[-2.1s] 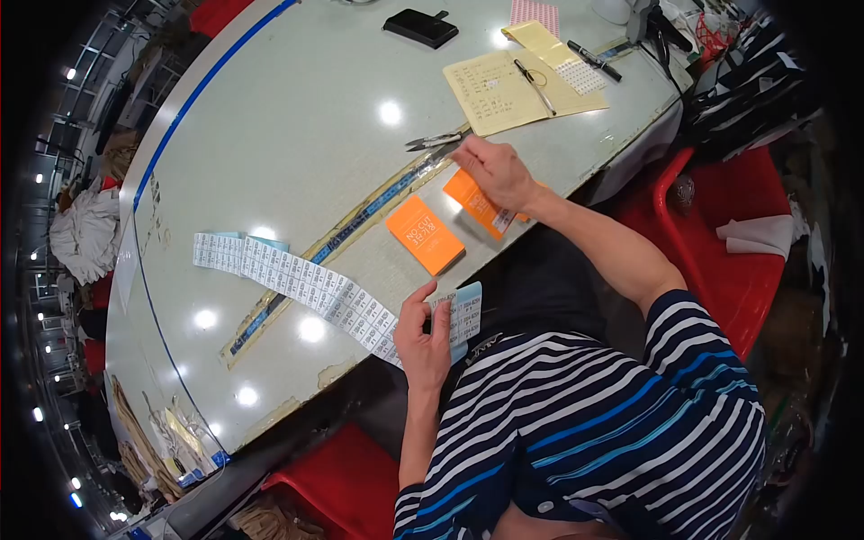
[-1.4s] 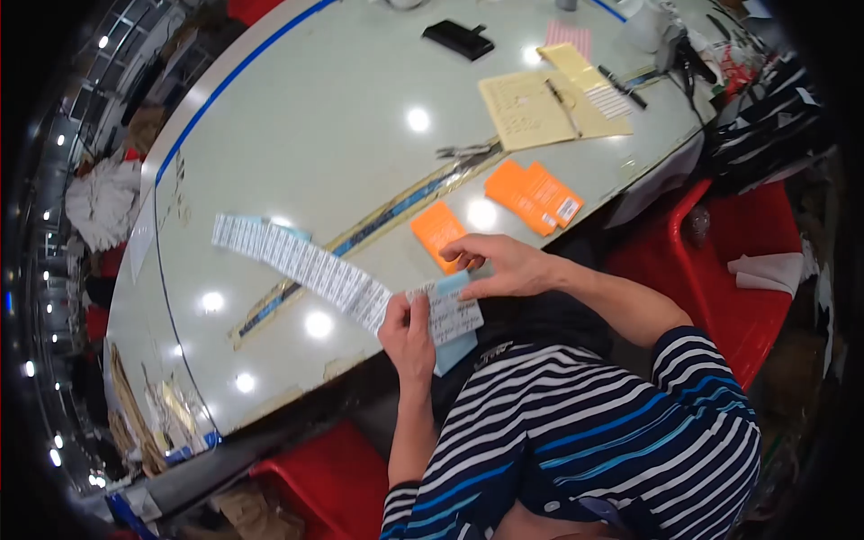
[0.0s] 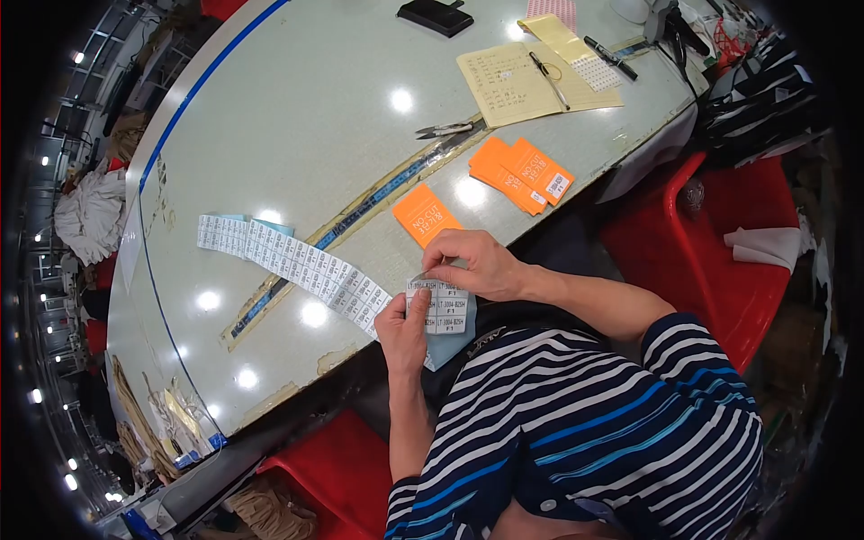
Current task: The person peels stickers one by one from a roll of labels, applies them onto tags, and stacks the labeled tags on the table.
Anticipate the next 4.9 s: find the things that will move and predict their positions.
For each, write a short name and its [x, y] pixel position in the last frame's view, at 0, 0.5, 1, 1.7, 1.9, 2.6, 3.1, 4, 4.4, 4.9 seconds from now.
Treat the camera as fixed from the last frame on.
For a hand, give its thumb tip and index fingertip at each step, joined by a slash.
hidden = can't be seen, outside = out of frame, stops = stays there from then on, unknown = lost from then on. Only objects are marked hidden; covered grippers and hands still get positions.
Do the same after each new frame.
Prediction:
orange tag: [427, 216] [427, 216] [427, 216] [427, 216] [427, 216] [427, 216] [427, 216] [429, 223] [431, 229] [530, 167]
small white printed sticker: [424, 278] [446, 225] [449, 222] [451, 223] [448, 236] [444, 246] [444, 245] [445, 244] [453, 248] [553, 185]
left hand: [423, 290]/[429, 298] [433, 295]/[432, 294] [443, 295]/[436, 290] [448, 297]/[441, 293] [453, 294]/[446, 287] [454, 292]/[448, 285] [463, 294]/[456, 288] [460, 293]/[450, 297] [464, 292]/[457, 292] [444, 297]/[439, 293]
right hand: [433, 275]/[431, 269] [453, 224]/[447, 222] [460, 221]/[455, 216] [458, 218]/[453, 210] [454, 222]/[453, 206] [449, 236]/[454, 222] [448, 236]/[451, 221] [434, 222]/[429, 194] [418, 212]/[426, 201] [505, 137]/[517, 129]

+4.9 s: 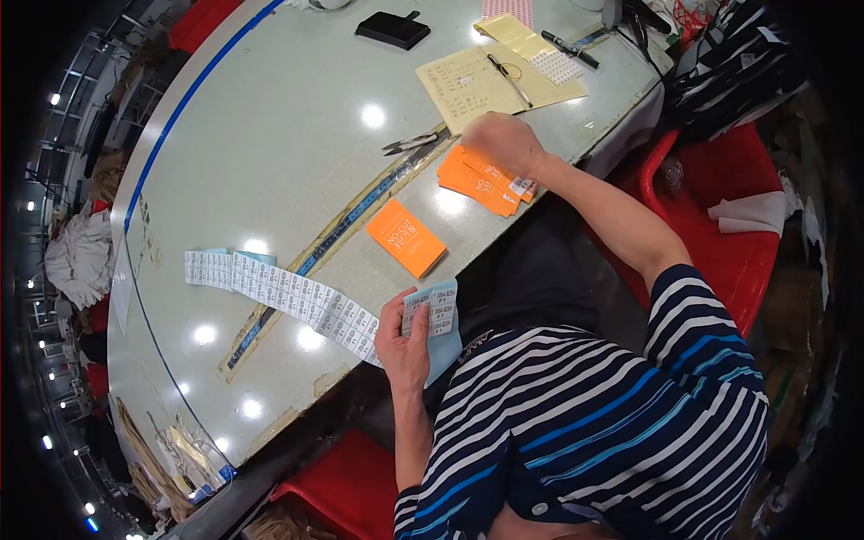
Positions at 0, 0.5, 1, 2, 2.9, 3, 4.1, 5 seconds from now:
orange tag: [497, 170] [466, 174] [480, 181] stops
small white printed sticker: hidden hidden hidden [404, 237] [421, 256] stops
left hand: [425, 309]/[420, 305] [395, 304]/[399, 305] [382, 310]/[384, 308] [385, 308]/[394, 311] unknown
right hand: [469, 143]/[481, 134] [462, 208]/[457, 170] [409, 299]/[401, 277] [413, 227]/[401, 226] [426, 246]/[430, 233] [426, 246]/[431, 233] [427, 248]/[435, 224] [388, 225]/[393, 211]

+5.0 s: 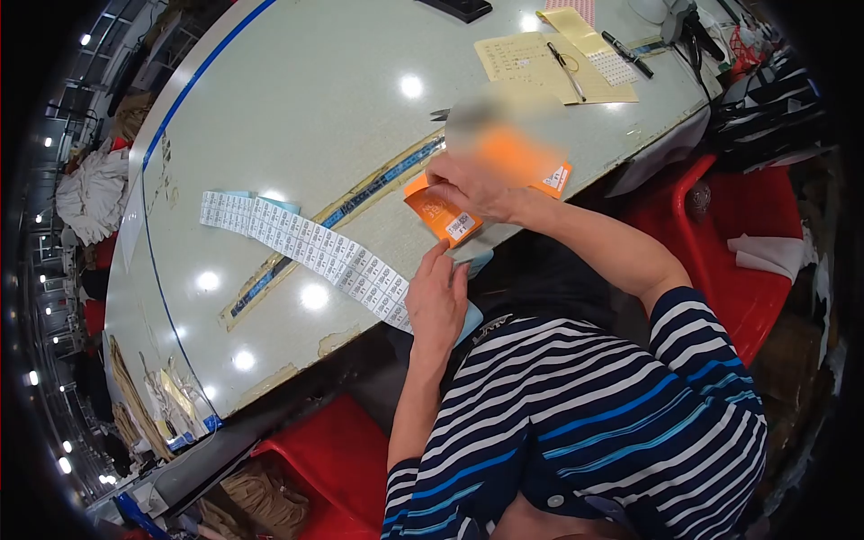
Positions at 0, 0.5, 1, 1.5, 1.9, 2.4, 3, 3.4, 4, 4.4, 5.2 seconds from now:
orange tag: [443, 212] [526, 157] [511, 155] [528, 163] [528, 163] [528, 163] [528, 163] [528, 163] [528, 163] [528, 163] hidden
orange tag: hidden [439, 203] [439, 203] [439, 203] [439, 203] [439, 203] [439, 203] [439, 203] [439, 203] [442, 206] [526, 169]
small white printed sticker: [460, 227] [557, 184] [554, 185] [551, 187] [551, 187] [551, 187] [551, 187] [551, 187] [551, 187] [551, 187] hidden
small white printed sticker: hidden hidden hidden hidden [435, 266] [452, 197] [459, 228] [458, 228] [458, 226] [461, 226] [550, 186]
left hand: [463, 268]/[452, 272] [455, 277]/[449, 269] [436, 275]/[434, 275] [434, 272]/[434, 276] [436, 275]/[436, 291] [445, 270]/[444, 290] [468, 267]/[456, 275] [468, 267]/[456, 275] [471, 269]/[459, 282] [472, 272]/[459, 283] [450, 276]/[446, 286]
right hand: [431, 188]/[438, 175] [498, 132]/[513, 126] [513, 186]/[517, 149] [451, 269]/[444, 252] [449, 264]/[446, 257] [464, 197]/[456, 191] [460, 218]/[461, 203] [461, 218]/[462, 204] [462, 223]/[470, 197] [444, 195]/[445, 170] [494, 130]/[508, 133]

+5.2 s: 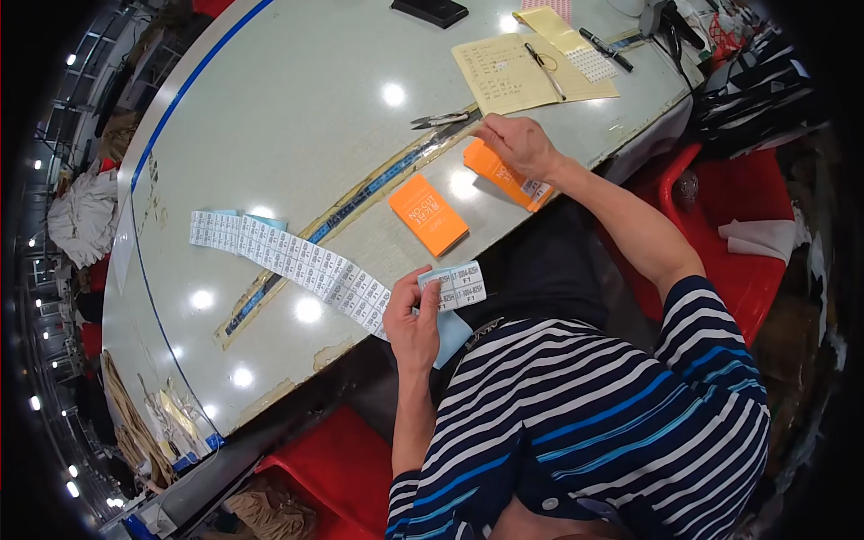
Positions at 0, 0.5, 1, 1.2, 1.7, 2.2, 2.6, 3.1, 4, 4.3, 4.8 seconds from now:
orange tag: [428, 215] [428, 215] [428, 215] [428, 215] [428, 215] [428, 215] [428, 215] [428, 215] [427, 217] [477, 190] [514, 169]
small white printed sticker: hidden hidden [437, 260] [430, 264] [444, 227] [442, 234] [443, 234] [447, 233] [446, 232] [498, 208] [547, 181]
left hand: [437, 285]/[435, 294] [413, 279]/[417, 285] [405, 277]/[412, 281] [402, 276]/[413, 280] [449, 271]/[438, 280] [450, 274]/[439, 282] [457, 274]/[445, 280] [458, 278]/[446, 285] [463, 277]/[451, 285] [447, 285]/[438, 293] [430, 281]/[429, 283]
right hand: [474, 136]/[488, 137] [449, 257]/[451, 239] [438, 267]/[439, 255] [436, 264]/[433, 255] [448, 219]/[446, 205] [445, 225]/[449, 212] [447, 227]/[449, 212] [458, 222]/[462, 196] [421, 201]/[422, 183] [454, 142]/[466, 145] [493, 133]/[505, 126]

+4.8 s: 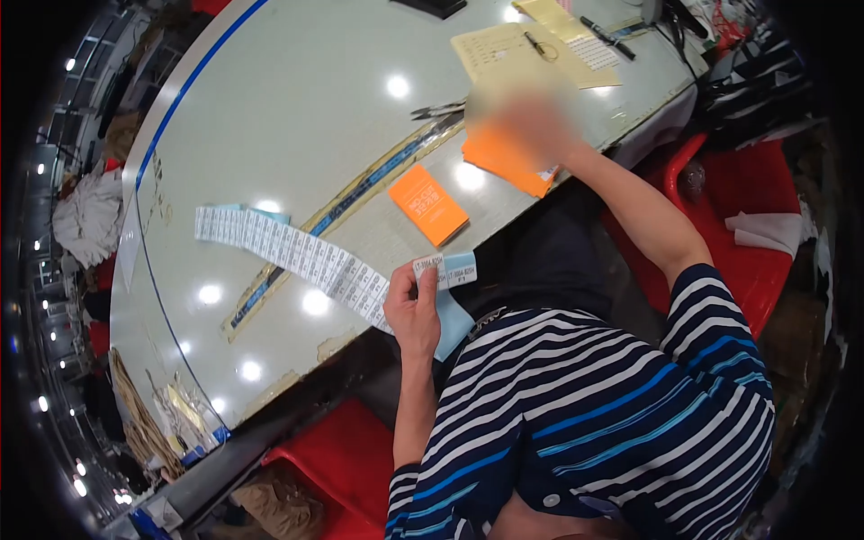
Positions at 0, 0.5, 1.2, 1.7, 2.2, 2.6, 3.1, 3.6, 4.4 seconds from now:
small white printed sticker: hidden [418, 262] [418, 236] [445, 211] [441, 224] stops
left hand: [430, 271]/[430, 273] [420, 267]/[421, 267] [421, 268]/[424, 290] [443, 274]/[439, 279] [455, 270]/[448, 273] unknown
right hand: [492, 122]/[505, 115] [440, 269]/[432, 248] [431, 237]/[428, 233] [452, 206]/[448, 195] [449, 216]/[449, 201] [448, 216]/[450, 200] [447, 218]/[451, 201] [447, 217]/[450, 202] [447, 215]/[452, 193]

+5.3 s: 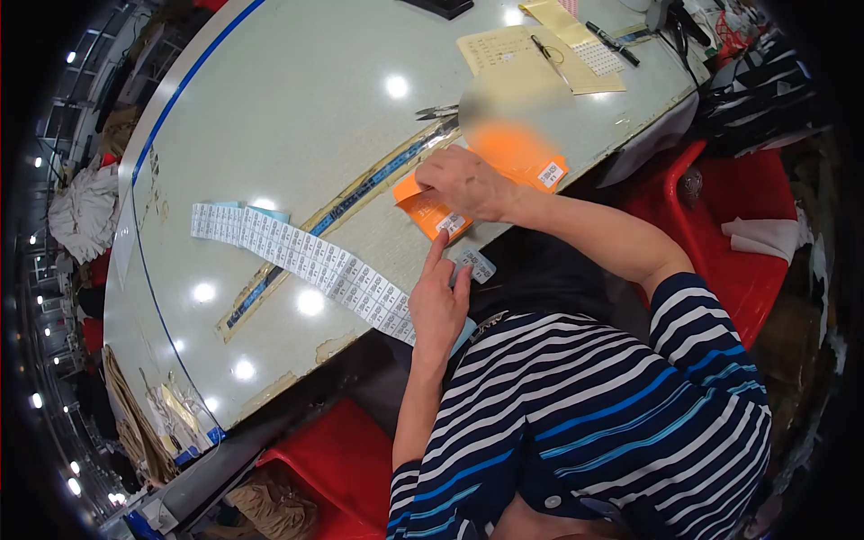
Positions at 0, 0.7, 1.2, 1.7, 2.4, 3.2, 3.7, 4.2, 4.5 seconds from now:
orange tag: [432, 209] [507, 151] [524, 156] stops
small white printed sticker: [451, 224] [513, 191] [556, 169] stops
small white printed sticker: hidden [447, 258] [439, 244] [439, 247] [457, 213] [448, 226] stops
left hand: [467, 271]/[453, 282] [423, 268]/[428, 276] [421, 271]/[420, 271] [412, 269]/[415, 272] [458, 268]/[451, 269] [462, 268]/[452, 269] [460, 268]/[451, 269] [465, 268]/[456, 270] [464, 268]/[454, 277]
right hand: [424, 194]/[424, 180] [489, 174]/[490, 147] [445, 254]/[441, 234] [447, 253]/[443, 239] [465, 201]/[462, 191] [454, 216]/[464, 203] [452, 217]/[462, 205] stops

